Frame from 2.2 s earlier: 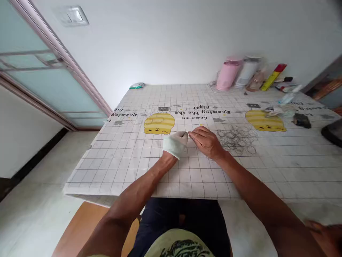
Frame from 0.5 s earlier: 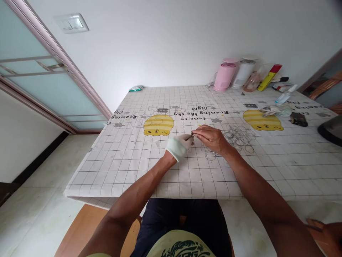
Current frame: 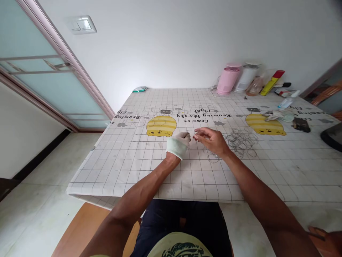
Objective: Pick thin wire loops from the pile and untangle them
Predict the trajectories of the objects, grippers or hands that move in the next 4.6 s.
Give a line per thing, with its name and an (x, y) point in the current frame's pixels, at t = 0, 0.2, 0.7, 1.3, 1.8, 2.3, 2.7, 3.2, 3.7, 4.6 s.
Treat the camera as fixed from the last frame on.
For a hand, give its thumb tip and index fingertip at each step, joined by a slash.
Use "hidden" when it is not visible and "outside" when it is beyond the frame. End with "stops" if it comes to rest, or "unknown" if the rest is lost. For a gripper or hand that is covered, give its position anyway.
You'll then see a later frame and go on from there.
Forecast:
left hand: (189, 135)/(192, 140) (188, 136)/(192, 142) (190, 137)/(192, 135) (190, 140)/(193, 137) (190, 136)/(193, 133) (188, 132)/(191, 129) (185, 130)/(188, 131) (185, 127)/(187, 130) (185, 128)/(187, 130) (189, 132)/(190, 134)
right hand: (196, 136)/(194, 131) (195, 135)/(192, 133) (195, 136)/(191, 139) (195, 137)/(195, 145) (197, 137)/(192, 133) (197, 135)/(193, 134) (195, 138)/(192, 143) (195, 137)/(196, 145) (197, 134)/(198, 143) (193, 137)/(192, 140)

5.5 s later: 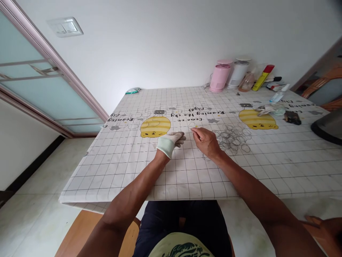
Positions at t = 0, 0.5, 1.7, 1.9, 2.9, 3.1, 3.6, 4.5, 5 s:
thin wire loop: (188, 131) (185, 132) (181, 135) (182, 132) (189, 135) (188, 135) (189, 132) (186, 133) (182, 135)
left hand: (184, 133)/(185, 135) (179, 132)/(181, 133) (178, 131)/(180, 130) (177, 127)/(179, 129) (188, 139)/(189, 147) (190, 141)/(189, 148) (185, 136)/(188, 138) (184, 130)/(185, 132) (179, 128)/(181, 130)
right hand: (193, 133)/(188, 132) (192, 134)/(189, 139) (186, 140)/(181, 140) (189, 138)/(184, 137) (191, 135)/(189, 136) (192, 135)/(187, 135) (196, 133)/(190, 132) (193, 136)/(188, 137) (187, 140)/(183, 140)

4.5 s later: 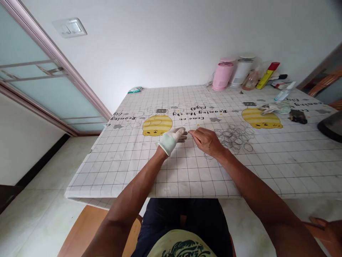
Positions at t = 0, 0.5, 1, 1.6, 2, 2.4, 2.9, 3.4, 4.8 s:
thin wire loop: (187, 131) (183, 133) (183, 136) (180, 132) (179, 131) (182, 130) (187, 135) (189, 134) (186, 132)
left hand: (185, 129)/(187, 130) (180, 127)/(183, 129) (181, 131)/(185, 129) (176, 126)/(178, 125) (175, 127)/(177, 126) (177, 125)/(179, 130) (186, 136)/(187, 139) (185, 135)/(186, 139) (180, 127)/(182, 136)
right hand: (194, 134)/(189, 136) (189, 138)/(184, 138) (187, 140)/(183, 142) (187, 143)/(183, 141) (188, 141)/(182, 135) (188, 137)/(184, 133) (189, 137)/(187, 134) (190, 133)/(191, 138) (194, 132)/(192, 134)

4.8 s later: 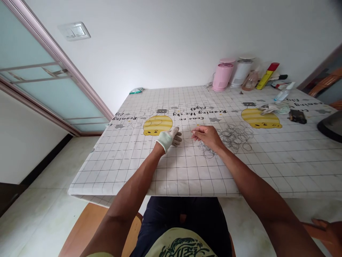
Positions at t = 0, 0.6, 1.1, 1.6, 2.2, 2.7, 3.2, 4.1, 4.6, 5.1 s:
thin wire loop: (186, 131) (189, 132) (188, 132) (192, 131) (177, 121) (167, 119) (172, 116) hidden hidden hidden
thin wire loop: hidden hidden hidden hidden hidden hidden hidden (219, 133) (237, 132) (224, 130)
left hand: (179, 127)/(181, 135) (184, 131)/(184, 138) (184, 134)/(184, 140) (182, 134)/(181, 143) (193, 145)/(193, 148) (193, 147)/(195, 149) (193, 143)/(193, 147) (190, 140)/(189, 149) (189, 145)/(190, 146) unknown
right hand: (193, 132)/(192, 134) (195, 131)/(192, 131) (193, 130)/(191, 132) (195, 128)/(194, 130) (181, 120)/(180, 122) (170, 120)/(170, 120) (178, 116)/(177, 117) (225, 135)/(221, 139) (240, 132)/(237, 135) (224, 128)/(226, 129)

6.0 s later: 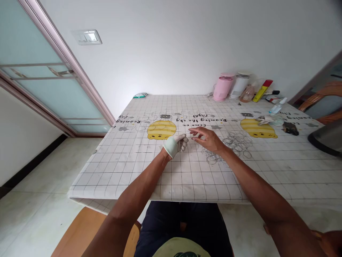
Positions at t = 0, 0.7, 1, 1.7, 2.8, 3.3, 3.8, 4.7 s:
thin wire loop: (188, 133) (192, 135) (192, 138) (195, 136) (194, 138) (192, 135) (194, 136) (197, 136)
left hand: (185, 134)/(186, 140) (188, 135)/(191, 136) (190, 138)/(192, 139) (190, 137)/(191, 138) (190, 142)/(196, 140) (187, 137)/(190, 133) (189, 139)/(193, 136) (195, 140)/(194, 136)
right hand: (194, 138)/(189, 130) (196, 136)/(193, 137) (193, 139)/(192, 141) (198, 133)/(195, 138) (195, 138)/(196, 144) (196, 139)/(194, 134) (198, 138)/(193, 137) (199, 131)/(197, 133)

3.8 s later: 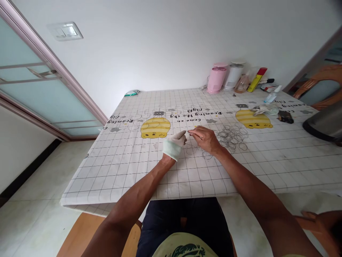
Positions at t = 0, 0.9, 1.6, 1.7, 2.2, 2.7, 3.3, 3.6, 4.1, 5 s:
left hand: (183, 136)/(187, 132) (189, 136)/(188, 132) (186, 137)/(188, 142) (186, 136)/(188, 141) (184, 137)/(188, 143) (186, 139)/(189, 144) (185, 136)/(189, 142) (188, 137)/(191, 142) (189, 139)/(190, 143) (190, 141)/(192, 140)
right hand: (192, 134)/(186, 134) (192, 127)/(191, 129) (189, 135)/(183, 136) (189, 134)/(186, 135) (189, 134)/(189, 139) (189, 136)/(187, 135) (188, 133)/(187, 136) (190, 133)/(188, 136) (190, 134)/(190, 138) (199, 124)/(196, 126)

